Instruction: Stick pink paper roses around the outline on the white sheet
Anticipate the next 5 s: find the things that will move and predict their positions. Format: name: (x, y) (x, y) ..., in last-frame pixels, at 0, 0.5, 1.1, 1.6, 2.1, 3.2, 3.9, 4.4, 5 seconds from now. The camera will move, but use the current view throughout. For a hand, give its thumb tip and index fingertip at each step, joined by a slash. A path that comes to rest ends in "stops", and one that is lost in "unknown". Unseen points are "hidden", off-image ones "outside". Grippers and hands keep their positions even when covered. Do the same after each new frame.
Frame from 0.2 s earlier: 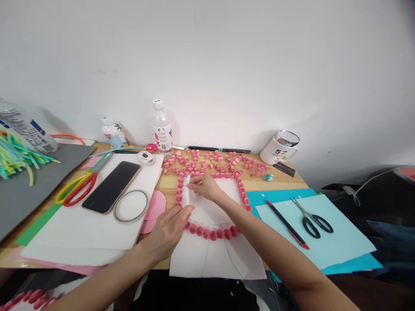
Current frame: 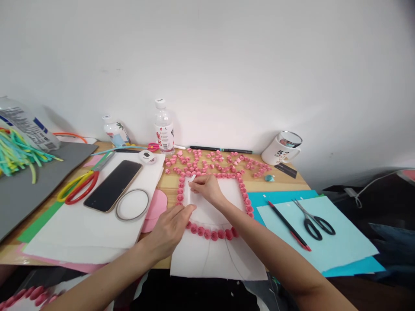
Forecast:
left hand: (186, 217)/(195, 209) (187, 219)/(197, 209) (181, 216)/(189, 206) (181, 217)/(190, 205) (181, 216)/(191, 204) (184, 214)/(191, 202) (183, 213)/(184, 198) (185, 215)/(189, 198) (185, 210)/(183, 193)
right hand: (190, 184)/(194, 191) (189, 189)/(189, 190) (188, 188)/(191, 193) (188, 188)/(190, 193) (187, 188)/(190, 194) (186, 188)/(185, 189) (186, 191)/(186, 194) (187, 197)/(187, 197) (193, 203)/(188, 197)

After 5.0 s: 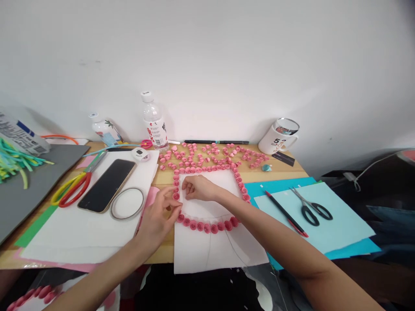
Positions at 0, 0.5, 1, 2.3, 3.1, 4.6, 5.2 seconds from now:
left hand: (179, 206)/(176, 190) (182, 198)/(168, 183) (182, 201)/(168, 186) (182, 211)/(182, 195) (180, 212)/(187, 199) (184, 215)/(186, 197) (183, 210)/(186, 193)
right hand: (189, 198)/(183, 192) (189, 197)/(179, 191) (185, 193)/(180, 192) (187, 194)/(182, 197) (192, 206)/(183, 205) (184, 212)/(184, 211) (184, 213)/(186, 211)

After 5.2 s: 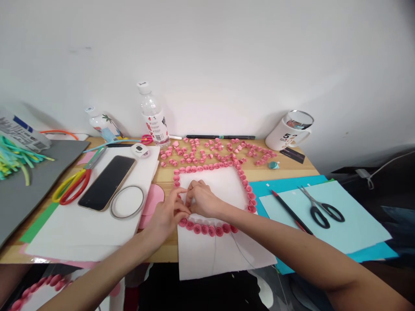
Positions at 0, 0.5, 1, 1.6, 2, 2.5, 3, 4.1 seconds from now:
left hand: (184, 210)/(187, 193) (179, 200)/(181, 196) (184, 203)/(193, 199) (183, 219)/(195, 209) (172, 216)/(190, 199) (170, 223)/(188, 202) (167, 225)/(187, 204) (166, 193)/(163, 177)
right hand: (185, 212)/(187, 210) (187, 218)/(187, 213) (192, 206)/(193, 205) (197, 219)/(203, 225) (207, 213)/(207, 219) (200, 218)/(197, 223) (199, 219)/(197, 220) (189, 187)/(182, 187)

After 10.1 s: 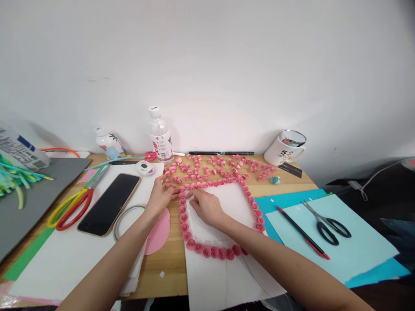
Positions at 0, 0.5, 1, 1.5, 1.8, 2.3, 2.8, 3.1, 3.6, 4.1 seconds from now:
left hand: (174, 188)/(169, 176) (175, 188)/(169, 176) (175, 189)/(169, 176) (177, 195)/(176, 177) (178, 196)/(178, 178) stops
right hand: (195, 201)/(188, 198) (194, 201)/(189, 200) (190, 195)/(190, 196) (193, 196)/(193, 197) (197, 215)/(195, 220) (217, 223)/(222, 230) (266, 300)/outside (240, 309)/outside (209, 240)/(209, 247) (209, 246)/(205, 248)

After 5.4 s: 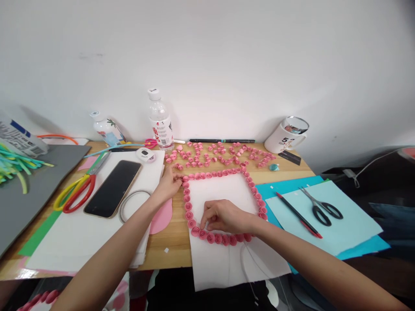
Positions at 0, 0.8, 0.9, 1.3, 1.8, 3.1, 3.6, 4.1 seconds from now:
right hand: (209, 230)/(202, 231) (210, 228)/(205, 232) (211, 226)/(209, 231) (209, 229)/(205, 231) (208, 227)/(207, 228) (211, 226)/(212, 229) stops

